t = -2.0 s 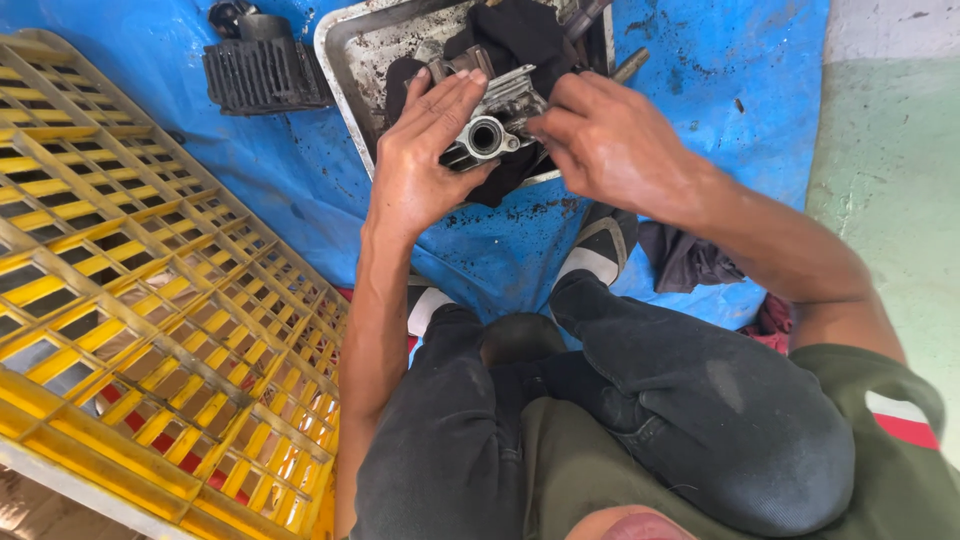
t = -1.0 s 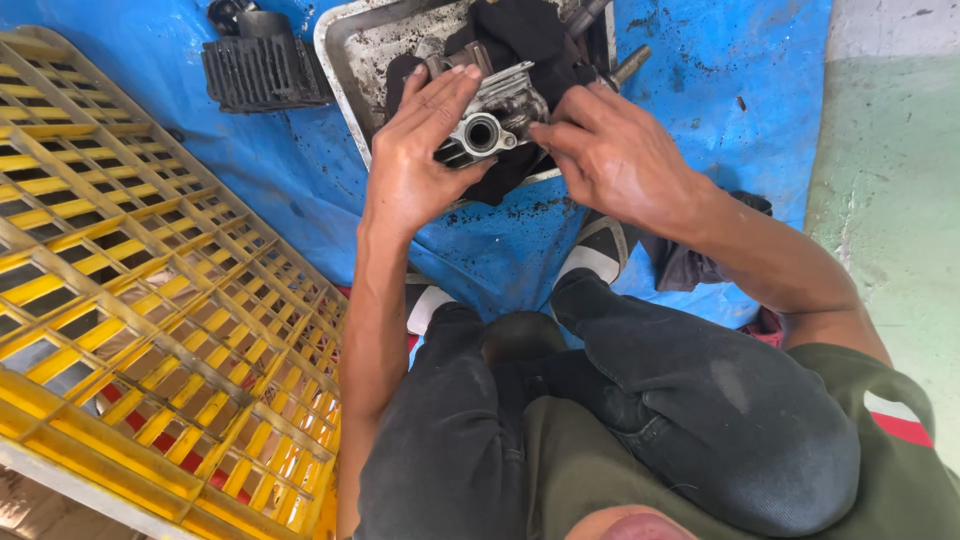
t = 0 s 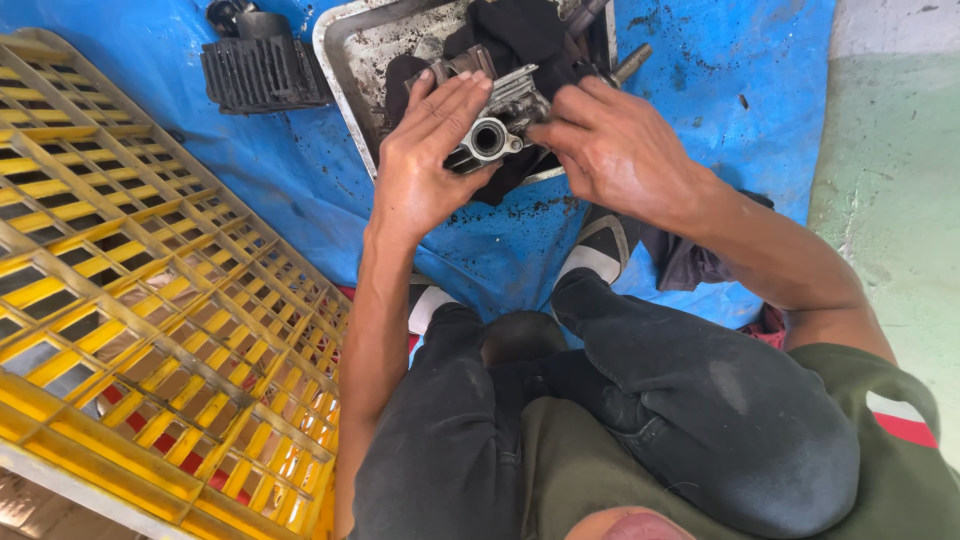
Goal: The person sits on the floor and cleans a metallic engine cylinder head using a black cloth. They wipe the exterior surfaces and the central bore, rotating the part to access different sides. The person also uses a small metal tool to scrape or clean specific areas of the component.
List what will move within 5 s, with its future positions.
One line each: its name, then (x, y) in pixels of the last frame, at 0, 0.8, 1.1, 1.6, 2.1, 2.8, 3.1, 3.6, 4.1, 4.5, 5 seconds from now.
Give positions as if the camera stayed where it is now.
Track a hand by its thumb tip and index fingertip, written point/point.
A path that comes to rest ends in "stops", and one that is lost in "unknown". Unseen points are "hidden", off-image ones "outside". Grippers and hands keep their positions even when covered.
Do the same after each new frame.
left hand: (494, 162)/(489, 81) (490, 162)/(488, 111) stops
right hand: (560, 155)/(535, 134) (563, 151)/(537, 131) (556, 143)/(537, 127) (551, 131)/(532, 116) (547, 137)/(528, 122) (559, 142)/(543, 129) (552, 144)/(540, 130) (545, 136)/(534, 127) (551, 130)/(529, 120) (543, 125)/(527, 100) (554, 131)/(532, 107)

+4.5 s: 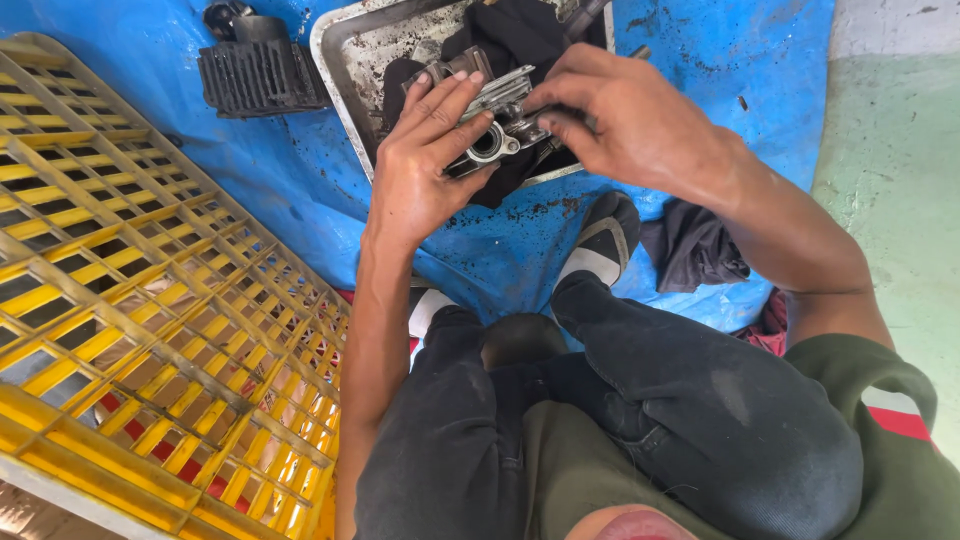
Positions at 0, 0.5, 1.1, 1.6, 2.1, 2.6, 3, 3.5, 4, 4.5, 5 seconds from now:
small metal scraping tool: (528, 120) (528, 125) hidden hidden hidden (524, 131) (522, 127) (526, 127) (554, 111) (549, 80) (527, 75)
left hand: (491, 170)/(491, 116) (489, 167)/(489, 115) (490, 169)/(490, 114) (488, 166)/(486, 112) (486, 167)/(486, 113) (487, 170)/(485, 113) (487, 169)/(483, 113) (486, 170)/(482, 113) (510, 163)/(479, 74) (511, 146)/(462, 87) (520, 138)/(475, 84)
right hand: (545, 130)/(529, 105) (556, 135)/(534, 112) (548, 142)/(530, 122) (540, 144)/(521, 124) (553, 147)/(524, 126) (560, 143)/(526, 123) (559, 138)/(525, 119) (549, 137)/(531, 120) (565, 122)/(564, 114) (558, 79)/(552, 70) (538, 81)/(545, 77)

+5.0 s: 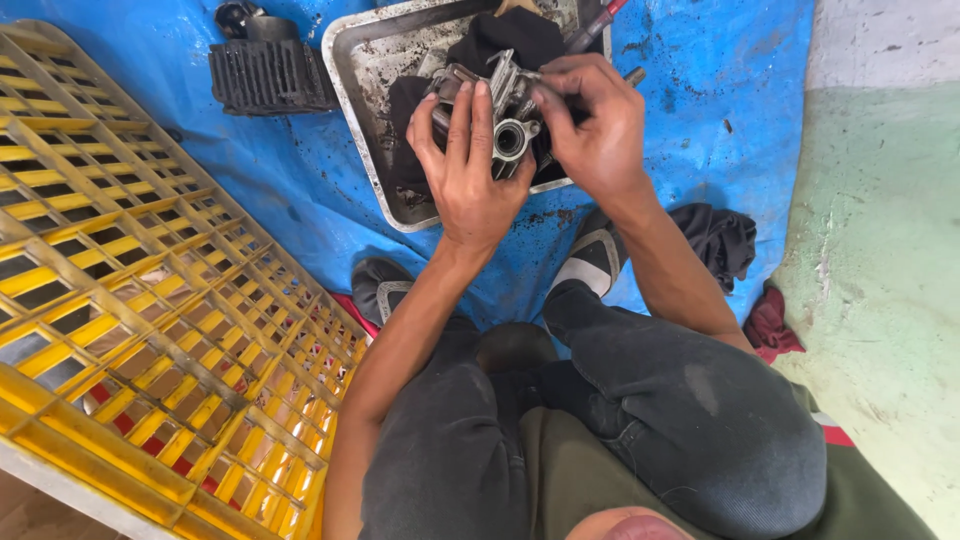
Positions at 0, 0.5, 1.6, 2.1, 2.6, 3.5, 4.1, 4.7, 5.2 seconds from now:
small metal scraping tool: (531, 83) (527, 60) (530, 73) (550, 84) (540, 77) (534, 77) (535, 98) (534, 86) (529, 95)
left hand: (522, 142)/(483, 87) (525, 141)/(487, 79) (528, 139)/(475, 79) (527, 180)/(501, 76) (529, 167)/(492, 78) (525, 166)/(489, 80) (527, 169)/(512, 95) stops
right hand: (541, 89)/(548, 85) (535, 58)/(549, 64) (536, 77)/(552, 77) (554, 92)/(557, 77) (543, 85)/(552, 76) (541, 88)/(548, 76) (542, 106)/(547, 93) (539, 94)/(546, 80) (537, 105)/(540, 92)

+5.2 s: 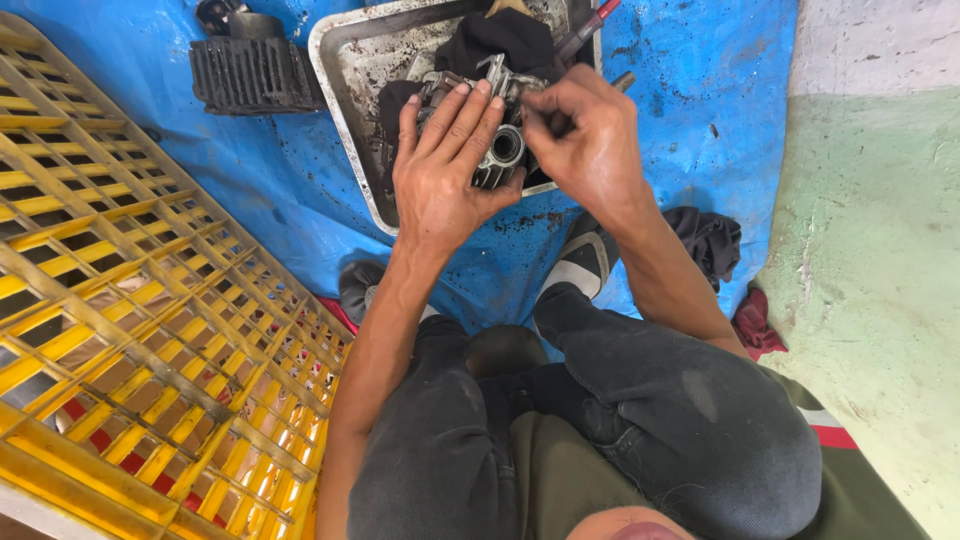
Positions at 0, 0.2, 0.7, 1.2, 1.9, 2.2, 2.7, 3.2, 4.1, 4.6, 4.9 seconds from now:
small metal scraping tool: (521, 102) (525, 96) (529, 97) (529, 93) (522, 106) (523, 79) (517, 80) (518, 72) (519, 58) (547, 54) (594, 20)
right hand: (528, 112)/(532, 100) (532, 107)/(535, 94) (539, 108)/(545, 97) (536, 106)/(538, 92) (530, 113)/(531, 101) (532, 85)/(530, 69) (535, 87)/(528, 76) (552, 94)/(529, 80) (536, 69)/(536, 60) (571, 71)/(561, 54) (595, 23)/(599, 10)

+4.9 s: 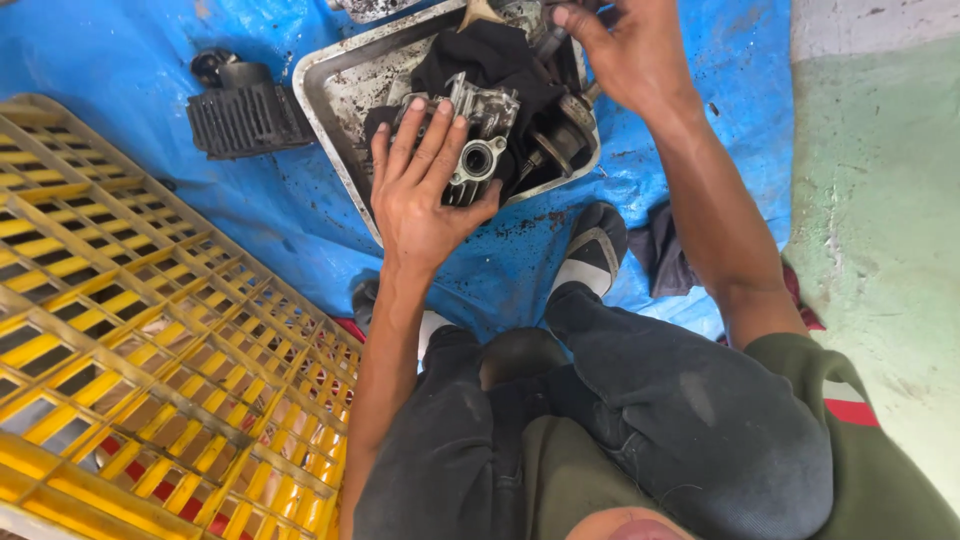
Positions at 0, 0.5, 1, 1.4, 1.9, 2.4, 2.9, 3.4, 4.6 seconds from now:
black cloth: (487, 58) (487, 58) (487, 58) (499, 65) (507, 69) (487, 73) (517, 80) (493, 86) (473, 69)
small metal scraping tool: (558, 12) (565, 48) (567, 62) hidden hidden hidden hidden hidden hidden
left hand: (487, 181)/(463, 119) (490, 179)/(462, 122) (489, 182)/(463, 125) (489, 183)/(463, 124) (492, 183)/(464, 119) (495, 186)/(465, 119) (494, 184)/(467, 119) (488, 181)/(462, 115) (493, 180)/(417, 93)
right hand: (559, 15)/(562, 1) (575, 52)/(575, 33) (575, 63)/(579, 47) (543, 56)/(544, 36) (544, 71)/(554, 61) (525, 141)/(500, 116) (550, 85)/(555, 55) (542, 139)/(501, 117) (510, 150)/(477, 126)

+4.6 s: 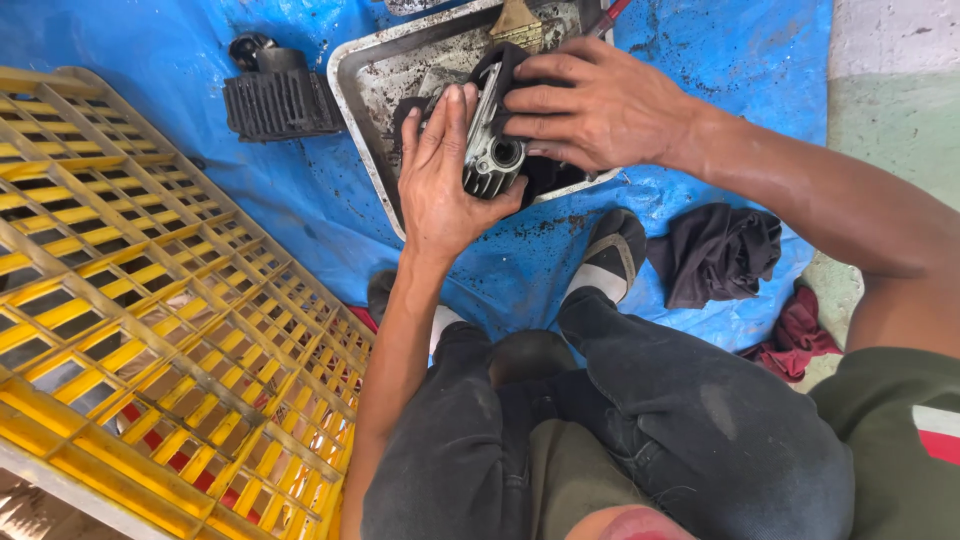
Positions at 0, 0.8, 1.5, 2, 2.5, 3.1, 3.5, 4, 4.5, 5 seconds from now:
black cloth: (507, 69) (549, 93) (529, 147) (489, 78) (485, 65) (546, 124) (548, 129) (519, 77) (495, 56) (528, 80)
left hand: (518, 179)/(451, 89) (518, 181)/(429, 81) stops
right hand: (538, 151)/(507, 125) (551, 90)/(548, 54) (545, 100)/(491, 66) (526, 142)/(488, 124) (517, 133)/(484, 119) (546, 90)/(501, 83) (542, 92)/(496, 90) (549, 97)/(493, 99) (537, 131)/(488, 130) (558, 69)/(514, 65)

